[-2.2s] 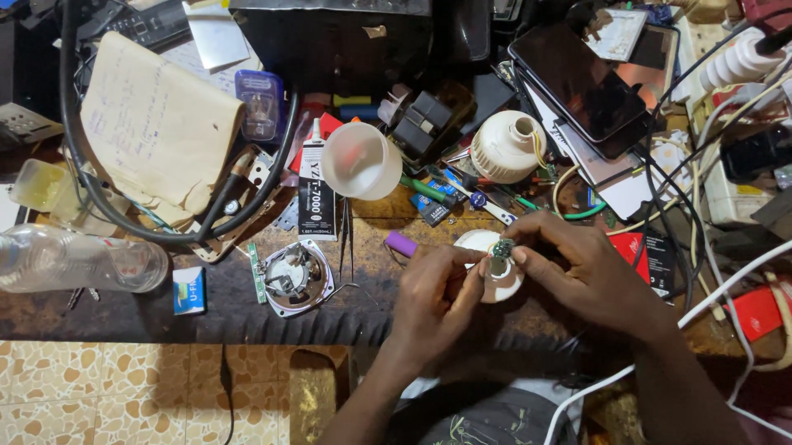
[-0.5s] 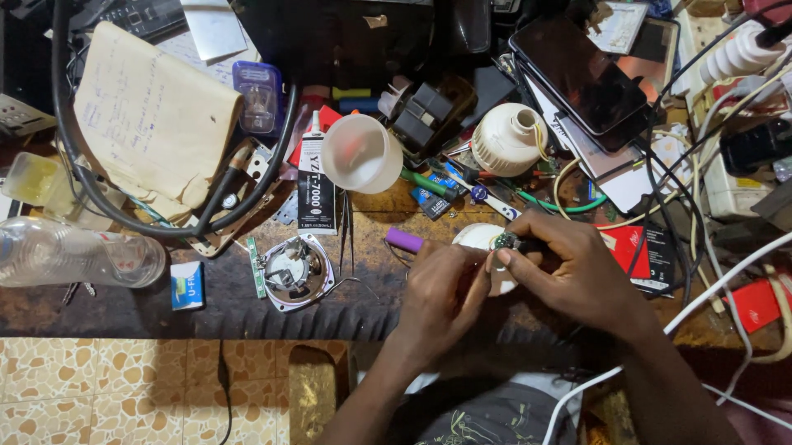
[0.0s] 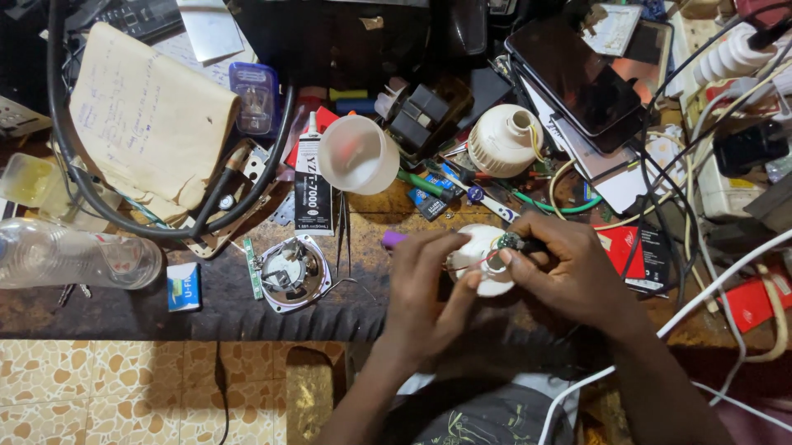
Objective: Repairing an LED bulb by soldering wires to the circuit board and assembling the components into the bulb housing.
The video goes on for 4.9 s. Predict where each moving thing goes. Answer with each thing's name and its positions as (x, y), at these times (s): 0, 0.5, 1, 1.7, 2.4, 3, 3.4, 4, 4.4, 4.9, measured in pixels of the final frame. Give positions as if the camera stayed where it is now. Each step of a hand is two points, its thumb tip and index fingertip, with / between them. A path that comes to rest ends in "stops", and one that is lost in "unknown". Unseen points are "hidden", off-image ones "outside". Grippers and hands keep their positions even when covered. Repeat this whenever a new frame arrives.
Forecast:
small green circuit board: (509, 242) (511, 244) (508, 245) (506, 246) (505, 246) (503, 246) (503, 246) (503, 246) (511, 239) (541, 278)
round white bulb housing: (483, 261) (481, 259) (480, 261) (482, 261) (485, 258) (484, 259) (485, 259) (485, 258) (485, 262) (504, 277)
purple cylindrical battery: (396, 240) (417, 240) (412, 243) (433, 235) (451, 228) (451, 228) (450, 227) (448, 228) (435, 242) (406, 236)
left hand: (475, 273)/(466, 242) (443, 280)/(442, 264) (451, 278)/(433, 254) (449, 260)/(450, 257) (481, 261)/(481, 257) (482, 260)/(477, 256) (483, 258)/(481, 251) (483, 259)/(482, 252) (430, 239)/(433, 236) (535, 279)/(523, 264)
right hand: (504, 256)/(510, 253) (502, 254)/(517, 245) (501, 250)/(515, 246) (494, 252)/(510, 247) (490, 248)/(508, 246) (491, 250)/(506, 241) (490, 250)/(506, 240) (489, 249)/(507, 242) (501, 256)/(509, 232) (538, 286)/(546, 259)

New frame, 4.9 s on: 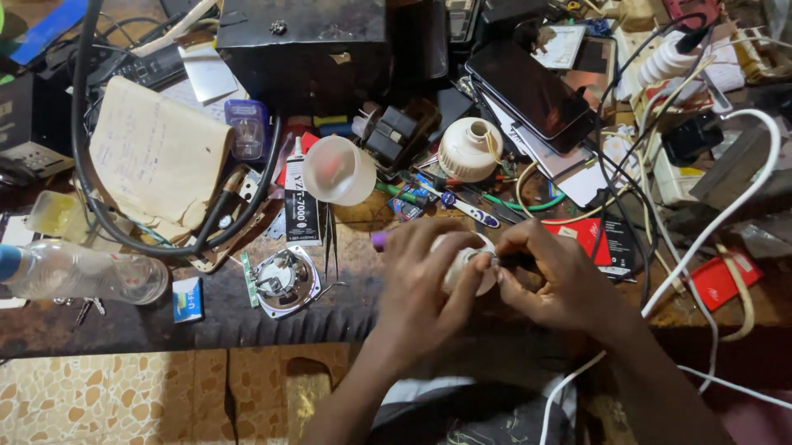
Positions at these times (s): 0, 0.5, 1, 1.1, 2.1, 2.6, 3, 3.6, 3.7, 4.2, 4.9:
small green circuit board: (494, 261) (482, 247) (455, 228) stops
round white bulb housing: (470, 268) (477, 276) (459, 258) stops
left hand: (482, 259)/(474, 248) (477, 241)/(474, 253) (443, 220)/(443, 240) (443, 219)/(445, 239) (440, 221)/(436, 235) (443, 223)/(439, 238) (441, 226)/(435, 242) stops
right hand: (497, 272)/(501, 246) (496, 253)/(482, 239) (546, 194)/(550, 150) (540, 212)/(547, 179) (466, 238)/(471, 237) stops

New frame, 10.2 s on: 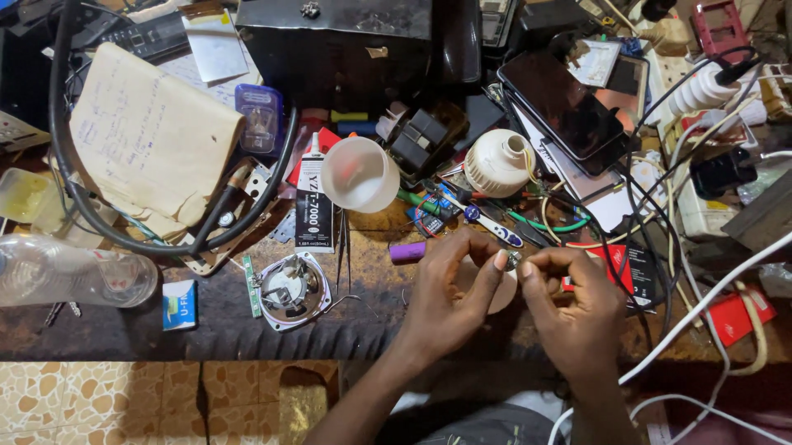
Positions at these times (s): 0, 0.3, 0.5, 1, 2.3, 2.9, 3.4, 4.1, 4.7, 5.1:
left hand: (504, 257)/(494, 264) (505, 257)/(497, 265) (505, 259)/(497, 267) (510, 259)/(504, 262) stops

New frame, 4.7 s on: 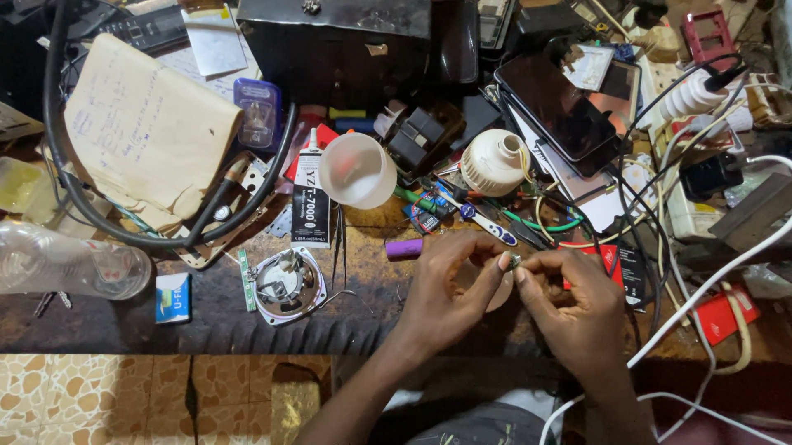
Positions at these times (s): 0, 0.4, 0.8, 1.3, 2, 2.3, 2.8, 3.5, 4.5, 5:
left hand: (509, 260)/(503, 261) (505, 256)/(499, 259) (509, 259)/(504, 259) (506, 257)/(501, 260) (507, 259)/(502, 259) (507, 258)/(502, 261) (507, 261)/(502, 262) (509, 262)/(503, 262) (514, 262)/(505, 265) (494, 248)/(490, 251)
right hand: (523, 272)/(528, 270) (520, 274)/(525, 271) (522, 272)/(527, 271) (521, 276)/(526, 275) (524, 272)/(530, 271) (518, 279)/(524, 279) (520, 278)/(526, 277) (523, 279)/(527, 276) (525, 286)/(528, 285) (546, 278)/(548, 267)

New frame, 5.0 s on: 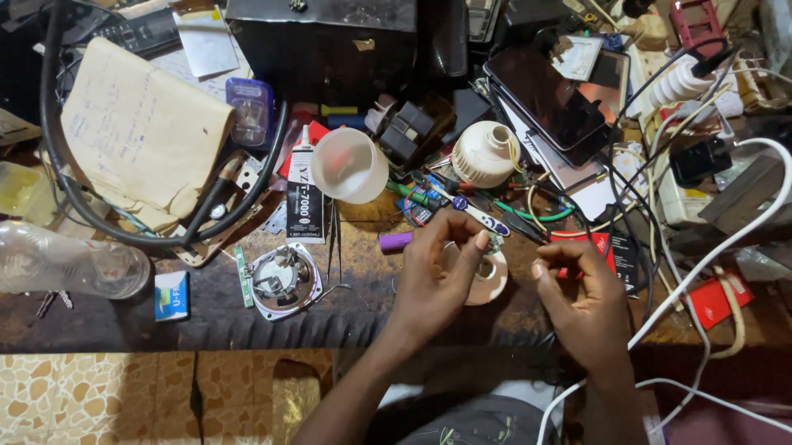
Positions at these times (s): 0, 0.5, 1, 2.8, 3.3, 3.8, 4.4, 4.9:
soldering iron: hidden hidden hidden hidden (693, 328) (622, 303) stops
right hand: (539, 266)/(541, 255) (513, 257)/(511, 242) (520, 253)/(516, 240) unknown

